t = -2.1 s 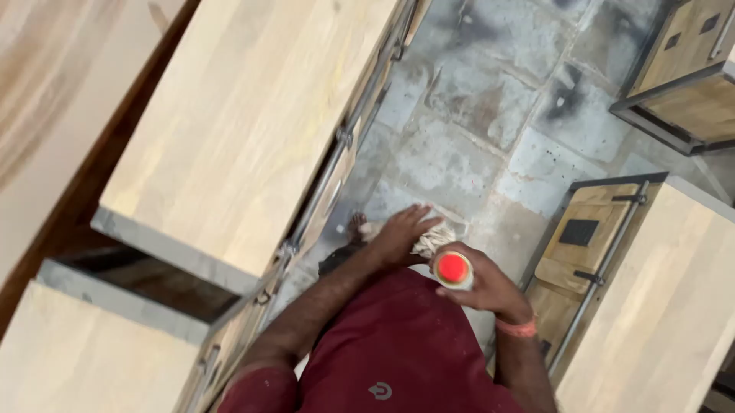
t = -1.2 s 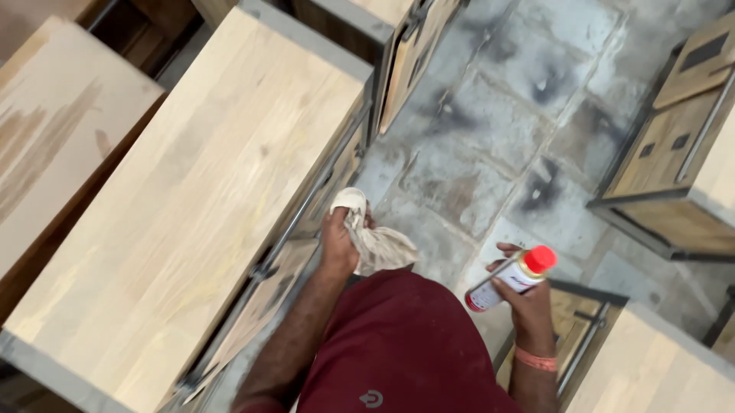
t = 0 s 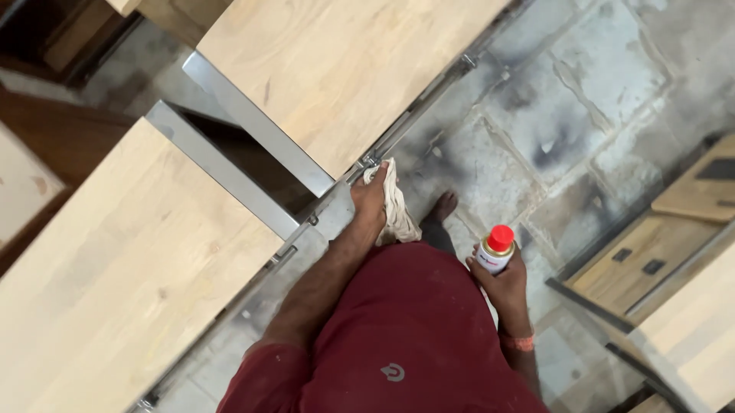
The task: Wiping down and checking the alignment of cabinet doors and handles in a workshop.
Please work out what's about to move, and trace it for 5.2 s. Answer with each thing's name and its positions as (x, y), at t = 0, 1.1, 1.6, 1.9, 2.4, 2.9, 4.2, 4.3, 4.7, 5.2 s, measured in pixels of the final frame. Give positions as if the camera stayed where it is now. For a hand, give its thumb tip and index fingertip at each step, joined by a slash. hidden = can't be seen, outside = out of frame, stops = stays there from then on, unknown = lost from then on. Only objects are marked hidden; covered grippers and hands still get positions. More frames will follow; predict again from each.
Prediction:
white cloth rag: (393, 206) (374, 189) (379, 184) (376, 183) (345, 198) (327, 200) (373, 186) (367, 186) (368, 179) (389, 165)
spray can with red cap: (495, 252) (498, 130) (505, 134) stops
sliding wooden cabinet door: (423, 115) (423, 115) (423, 115) (423, 115) (423, 115) (423, 115) (423, 115) (423, 115) (414, 101) (441, 78)
left hand: (385, 164)/(388, 167) (349, 170)/(344, 171) (339, 170)/(340, 168) (333, 168)/(336, 164) (345, 160)/(327, 171) (355, 169)/(355, 158) (359, 180)/(339, 185) (351, 176)/(330, 178) (359, 172)/(342, 169) (382, 151)/(363, 145)
right hand: (470, 259)/(487, 241) (488, 156)/(484, 126) (494, 157)/(494, 126) (493, 154)/(491, 122) (492, 154)/(491, 123) (491, 153)/(489, 122) (495, 152)/(495, 121) (498, 154)/(497, 123) (494, 152)/(492, 121) (497, 150)/(495, 115)

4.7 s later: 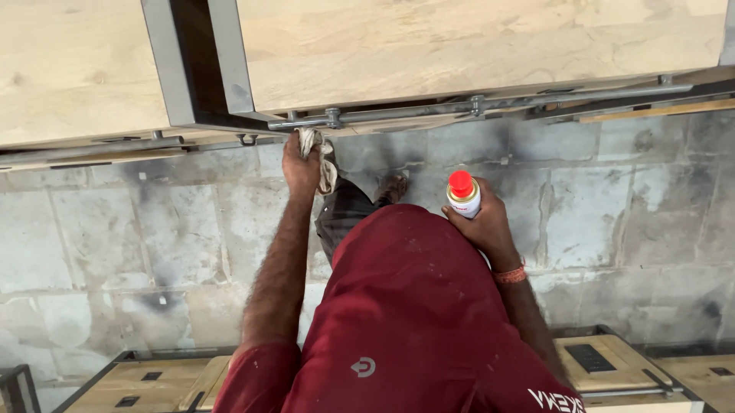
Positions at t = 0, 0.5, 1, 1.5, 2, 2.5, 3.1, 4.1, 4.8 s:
white cloth rag: (320, 159) (348, 160) (372, 134) (243, 166) (265, 166) (289, 156) (245, 156) (303, 135) (411, 159)
spray can with red cap: (464, 196) (466, 196) (477, 201) (467, 196) (458, 194) (447, 195) (455, 182) (348, 29) (348, 29)
sliding wooden cabinet door: (404, 123) (453, 116) (501, 110) stops
left hand: (316, 146)/(303, 133) (349, 143)/(337, 125) (410, 135)/(419, 106) (275, 151)/(279, 119) (292, 148)/(279, 120) (316, 150)/(320, 119) (263, 132)/(267, 120) (317, 135)/(314, 107) (408, 147)/(403, 133)
right hand: (443, 209)/(458, 181) (446, 209)/(464, 178) (454, 211)/(474, 187) (446, 207)/(465, 181) (439, 209)/(455, 180) (429, 210)/(442, 181) (435, 189)/(450, 163) (358, 94)/(382, 62) (403, 186)/(428, 136)

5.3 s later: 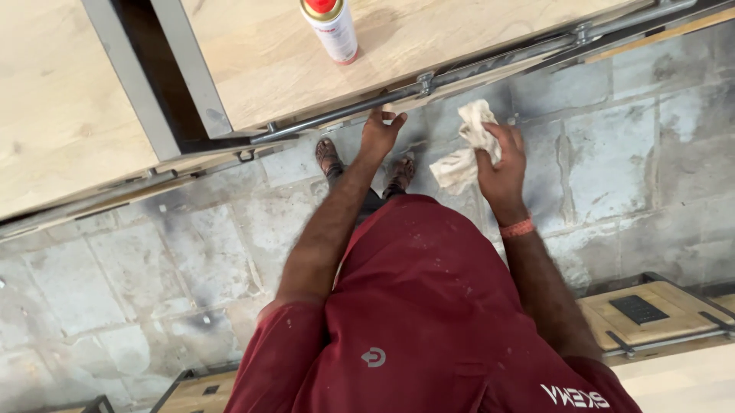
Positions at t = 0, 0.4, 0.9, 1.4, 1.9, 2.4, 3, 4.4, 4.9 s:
white cloth rag: (469, 147) (405, 101) (448, 141) (512, 112) (490, 116) (431, 97) (446, 92) (683, 63) (687, 77)
sliding wooden cabinet door: (503, 69) (507, 69) (452, 86) (386, 108) (356, 116) (358, 132) stops
left hand: (404, 116)/(383, 93) (392, 120)/(391, 108) (366, 123)/(352, 111) (339, 134)/(319, 138) (296, 132)/(287, 142) (289, 135)/(283, 145) (288, 137)/(282, 147) (390, 185)/(387, 187) (412, 201)/(409, 203)
right hand: (480, 149)/(484, 125) (402, 119)/(387, 93) (458, 147)/(449, 121) (528, 106)/(536, 81) (500, 113)/(506, 89) (432, 109)/(424, 84) (437, 116)/(428, 92) (686, 78)/(690, 56) (703, 80)/(721, 49)

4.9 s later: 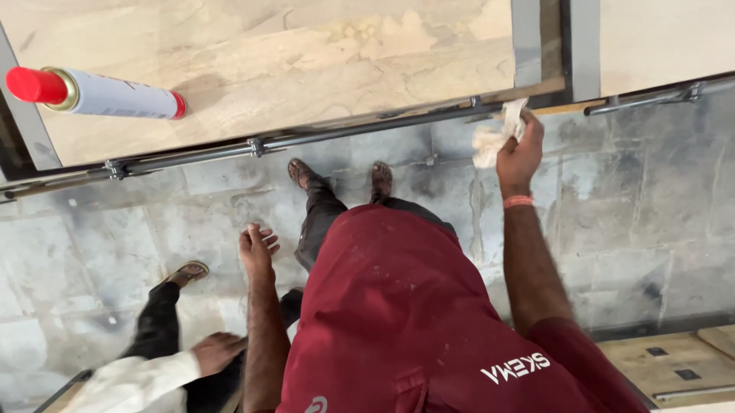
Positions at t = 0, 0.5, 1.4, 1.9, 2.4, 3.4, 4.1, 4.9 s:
white cloth rag: (497, 134) (374, 133) (391, 129) (401, 117) (521, 128) (346, 131) (282, 132) (322, 146)
sliding wooden cabinet door: (187, 161) (187, 161) (187, 161) (187, 161) (187, 161) (192, 140) (260, 134) (231, 150)
left hand: (252, 225)/(259, 225) (246, 220)/(247, 222) (236, 223)/(238, 225) (255, 218)/(257, 221) (251, 199)/(252, 201) (282, 158)/(271, 136) (324, 179)/(325, 161) (256, 181)/(256, 171)
right hand: (512, 138)/(520, 113) (390, 149)/(381, 120) (411, 118)/(416, 104) (420, 114)/(413, 108) (553, 130)/(548, 115) (357, 145)/(346, 118) (297, 144)/(285, 121) (336, 159)/(330, 130)

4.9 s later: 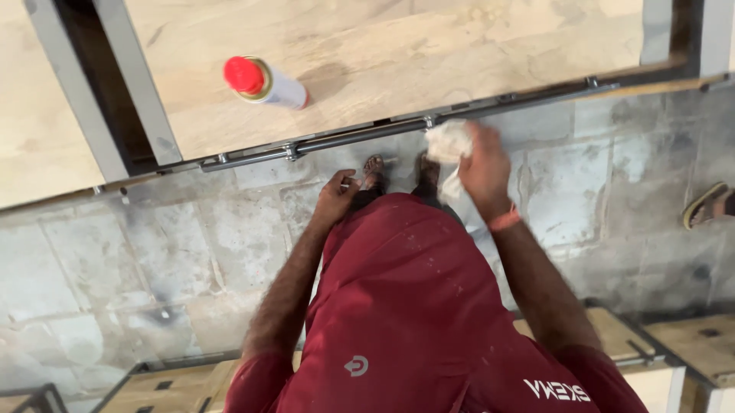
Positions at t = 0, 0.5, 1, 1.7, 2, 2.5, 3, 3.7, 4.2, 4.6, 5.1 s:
white cloth rag: (448, 146) (443, 112) (575, 169) (667, 102) outside (721, 132) (721, 100) outside outside outside outside
left hand: (360, 182)/(354, 172) (373, 181)/(367, 168) (445, 166)/(439, 155) (575, 140)/(562, 126) (617, 141)/(602, 125) (643, 142)/(625, 131) (673, 163)/(652, 153) (732, 115)/(695, 93) outside/(713, 82) outside (689, 161)/(668, 142)
right hand: (462, 158)/(459, 129) (454, 128)/(452, 104) (604, 164)/(623, 153) (675, 116)/(679, 95) outside (734, 139)/outside outside/(734, 89) outside outside outside outside

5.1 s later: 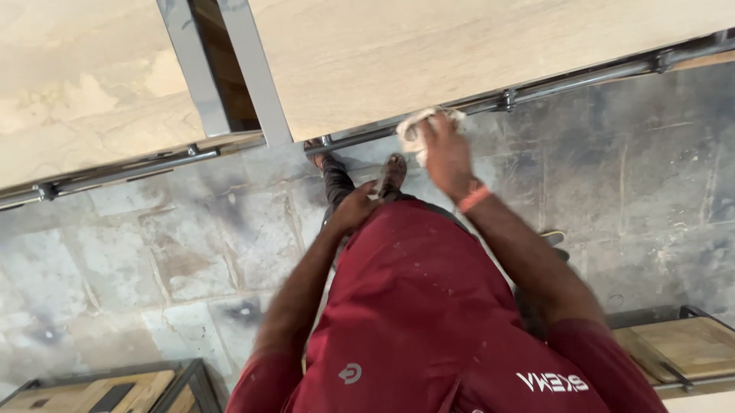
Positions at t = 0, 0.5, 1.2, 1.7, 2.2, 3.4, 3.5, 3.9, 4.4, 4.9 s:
white cloth rag: (419, 130) (311, 165) (365, 146) (322, 151) (338, 152) (635, 137) (663, 131) (721, 106) (721, 90) (658, 80)
sliding wooden cabinet door: (583, 84) (583, 84) (583, 84) (583, 84) (583, 84) (583, 84) (599, 80) (629, 75) (542, 101) (527, 116)
left hand: (381, 202)/(375, 182) (335, 209)/(327, 193) (315, 213)/(305, 201) (307, 218)/(298, 206) (302, 215)/(293, 203) (484, 131)/(456, 121) (486, 122)/(462, 105) (503, 114)/(485, 107) (437, 136)/(420, 130) (433, 141)/(404, 149)
right hand: (426, 129)/(431, 107) (322, 170)/(310, 155) (387, 155)/(369, 137) (343, 158)/(320, 139) (363, 157)/(339, 147) (656, 150)/(666, 123) (687, 142)/(699, 114) outside outside (669, 93)/(673, 65)

